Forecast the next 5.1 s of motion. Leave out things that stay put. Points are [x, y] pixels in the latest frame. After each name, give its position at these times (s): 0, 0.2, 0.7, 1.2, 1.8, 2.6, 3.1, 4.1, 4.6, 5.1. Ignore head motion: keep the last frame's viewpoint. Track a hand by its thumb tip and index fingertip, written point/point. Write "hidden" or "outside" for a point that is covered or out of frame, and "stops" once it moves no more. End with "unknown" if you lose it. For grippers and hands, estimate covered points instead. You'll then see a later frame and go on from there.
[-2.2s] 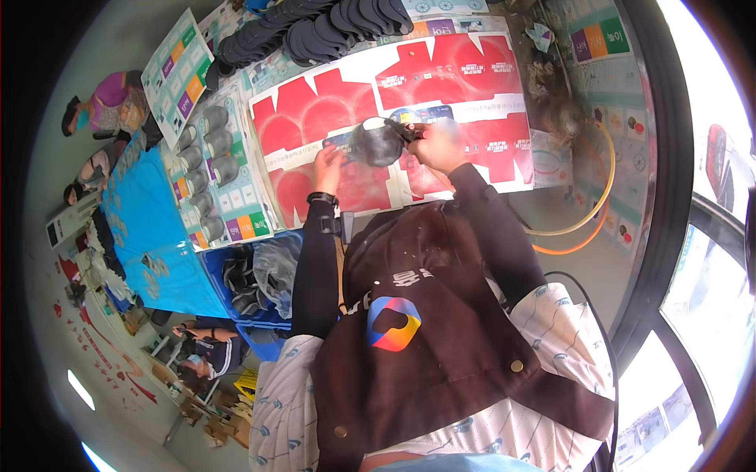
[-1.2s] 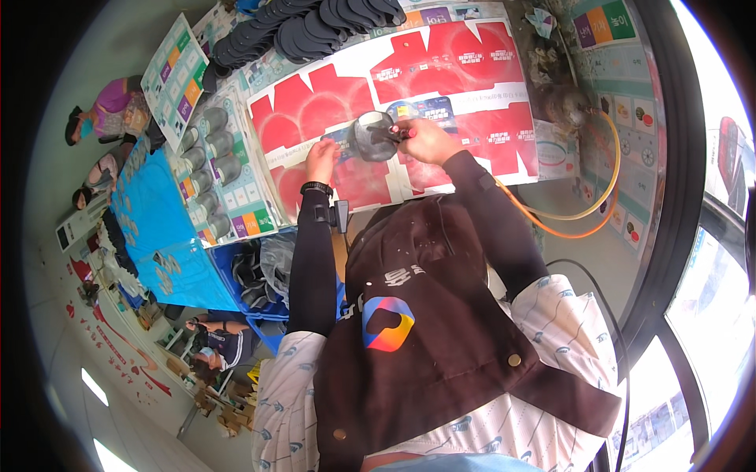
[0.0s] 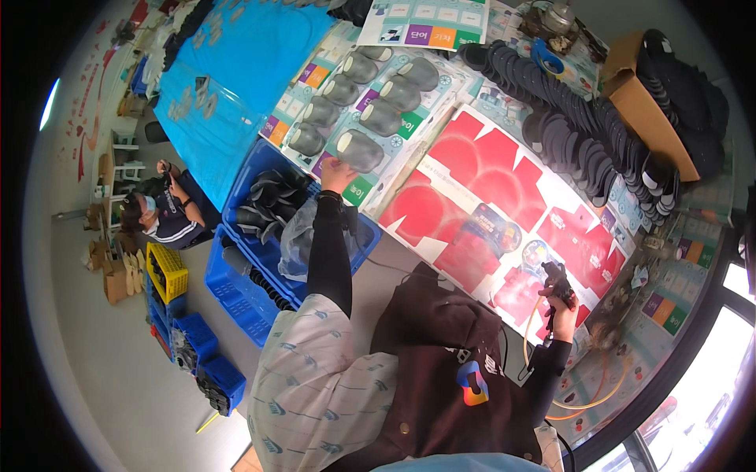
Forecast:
spray gun with hoses: [556, 284] [555, 282] [550, 297] [547, 329] [550, 292] [488, 229] [485, 236] [493, 230] [495, 240] [484, 245]
dark shoe toe cap: hidden hidden hidden [532, 120] [488, 232] [462, 219] [462, 218] [466, 220] [469, 220] [460, 219]
left hand: [355, 164]/[348, 157] [359, 156]/[353, 154] [462, 141]/[462, 129] [524, 120]/[518, 116] [473, 234]/[464, 222] [450, 216]/[443, 208] [448, 208]/[447, 209] stops
right hand: [553, 300]/[552, 287] [549, 297]/[548, 284] [540, 312]/[546, 293] [536, 339]/[544, 325] [545, 308]/[548, 292] [495, 242]/[494, 231] [491, 242]/[489, 234] [494, 237]/[493, 227] [499, 245]/[496, 239] [494, 254]/[494, 245]

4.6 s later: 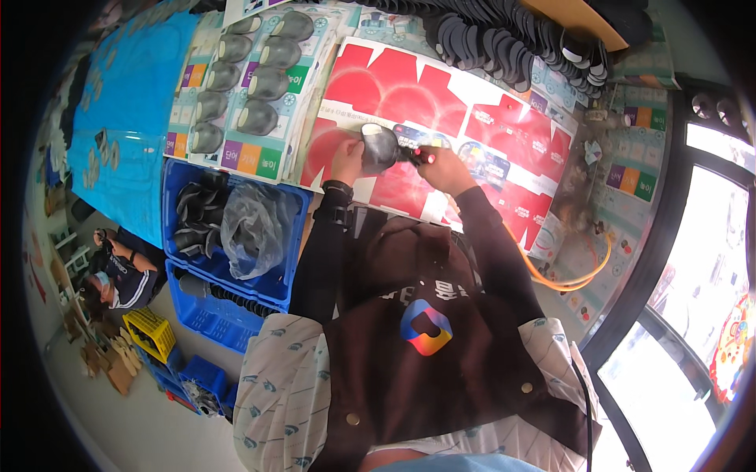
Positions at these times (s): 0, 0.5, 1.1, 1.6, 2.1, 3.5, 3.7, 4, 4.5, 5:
spray gun with hoses: [413, 156] [404, 165] [407, 169] [413, 155] [407, 154] [401, 148] [406, 163] [444, 145] [536, 217] [516, 211]
dark shoe toe cap: [378, 147] [369, 151] [374, 151] [375, 150] [371, 151] [392, 150] [392, 150] [369, 147] [309, 152] [221, 167]
left hand: [357, 144]/[357, 145] [356, 144]/[353, 145] [357, 144]/[354, 144] [365, 146]/[356, 144] [361, 148]/[349, 142] [323, 148]/[321, 148] [339, 148]/[336, 151] [345, 147]/[337, 149] [283, 169]/[284, 167] [237, 172]/[242, 173]
right hand: [419, 160]/[415, 155] [418, 170]/[414, 161] [413, 173]/[409, 166] [423, 165]/[420, 158] [408, 172]/[407, 164] [406, 160]/[398, 152] [414, 168]/[405, 164] [455, 164]/[451, 149] [526, 221]/[542, 212] [390, 159]/[382, 142]

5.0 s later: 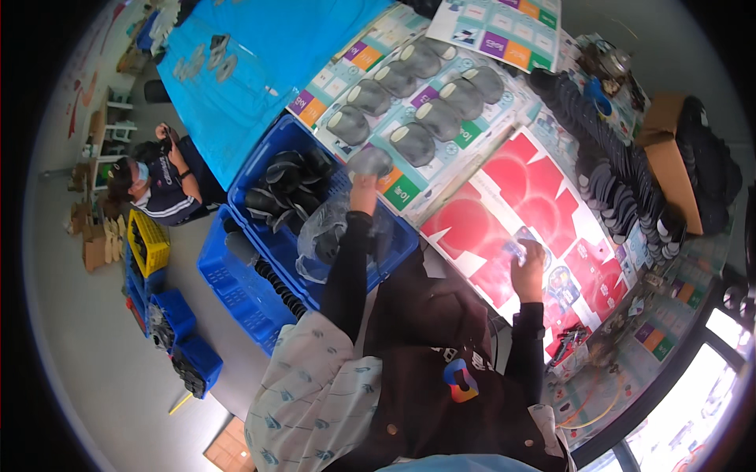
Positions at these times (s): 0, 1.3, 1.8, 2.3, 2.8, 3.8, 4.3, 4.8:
dark shoe toe cap: [412, 143] [412, 143] [419, 143] [415, 153] [382, 132] [338, 63] [412, 60] [412, 60]
dark shoe toe cap: [371, 164] [394, 179] [399, 179] [409, 204] [395, 193] hidden hidden hidden
printed sheet with toe caps: [411, 111] [413, 112] [411, 112] [401, 125] [364, 110] [309, 48] [299, 12] [299, 12]
left hand: [374, 176]/[375, 179] [337, 140]/[337, 141] [336, 143]/[337, 135] [338, 183]/[339, 163] [323, 197]/[318, 179] [288, 117]/[285, 111] [443, 182]/[437, 170] [584, 152]/[577, 147]
right hand: [520, 259]/[524, 243] [427, 198]/[443, 198] [432, 203]/[444, 205] [448, 206]/[456, 198] [435, 173]/[441, 164] [402, 90]/[407, 80] [541, 342]/[542, 336] [516, 437]/[518, 434]

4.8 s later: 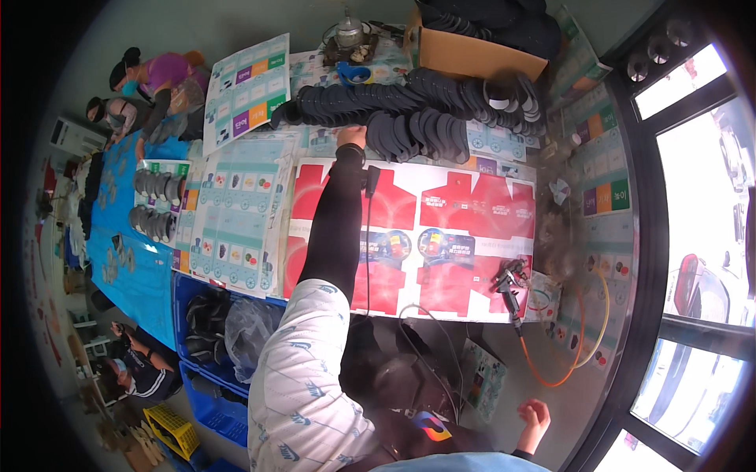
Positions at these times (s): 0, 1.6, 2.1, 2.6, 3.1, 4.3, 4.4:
spray gun with hoses: [510, 281] [510, 281] [506, 277] [478, 289] [432, 282] [437, 290] [438, 287]
dark shoe toe cap: hidden [379, 320] [345, 325] [408, 272] stops
left hand: [365, 124]/[360, 127] [372, 302]/[362, 300] [323, 321]/[321, 314] [393, 270]/[386, 264] [389, 267]/[384, 261] stops
right hand: [530, 408]/[532, 402] [410, 310]/[416, 298] [506, 299]/[515, 282] [478, 309]/[476, 294] [436, 283]/[435, 282] [445, 295]/[442, 291] [444, 294]/[441, 290]

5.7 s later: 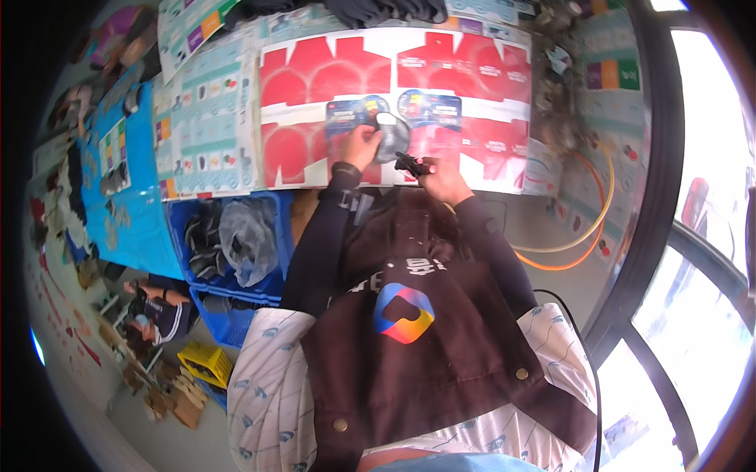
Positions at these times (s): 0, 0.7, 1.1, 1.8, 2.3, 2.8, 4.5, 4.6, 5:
spray gun with hoses: [412, 166] [422, 142] [427, 137] [421, 139] [418, 150] [447, 142] [438, 121] [429, 122] [482, 166]
dark shoe toe cap: [391, 137] [386, 138] [407, 138] [407, 138] [407, 138] [401, 134] hidden [199, 64] [199, 64]
left hand: [382, 132]/[378, 129] [364, 131]/[361, 129] [347, 137]/[345, 137] [343, 136]/[342, 136] [349, 135]/[347, 135] [379, 135]/[374, 137] [278, 60]/[268, 60] [291, 56]/[282, 54] [357, 4]/[352, 11]
right hand: [427, 173]/[425, 165] [434, 153]/[427, 146] [432, 151]/[428, 147] [430, 154]/[424, 148] [427, 159]/[425, 158] [453, 153]/[452, 142] [429, 131]/[430, 118] [431, 140]/[431, 125] [478, 183]/[478, 165]

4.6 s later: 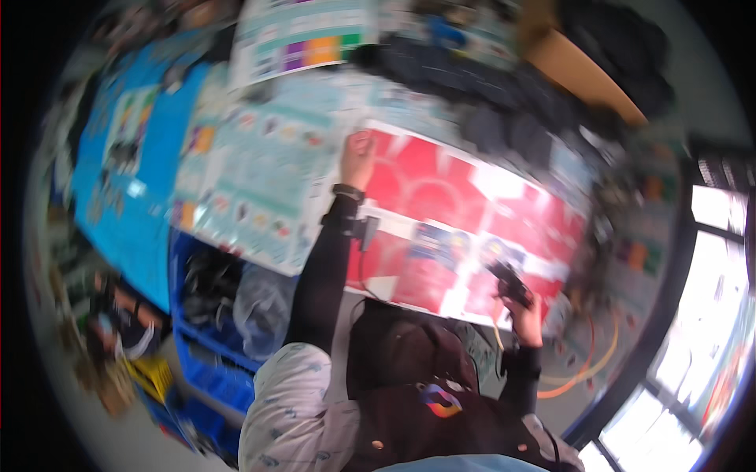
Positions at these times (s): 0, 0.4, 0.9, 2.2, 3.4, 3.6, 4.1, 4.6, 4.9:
spray gun with hoses: [510, 284] [535, 329] [538, 319] [488, 289] [486, 306] [484, 308] [482, 309] [493, 296] [476, 310]
dark shoe toe cap: hidden [474, 127] [470, 243] [447, 269] stops
left hand: [390, 144]/[378, 133] [473, 116]/[460, 116] [449, 253]/[454, 251] [437, 266]/[431, 253] stops
right hand: [509, 302]/[510, 287] [529, 343]/[532, 327] [534, 336]/[537, 318] [490, 304]/[490, 295] [493, 313]/[490, 304] [491, 316]/[487, 308] [485, 320]/[482, 312] [500, 309]/[497, 302] [484, 320]/[482, 313]

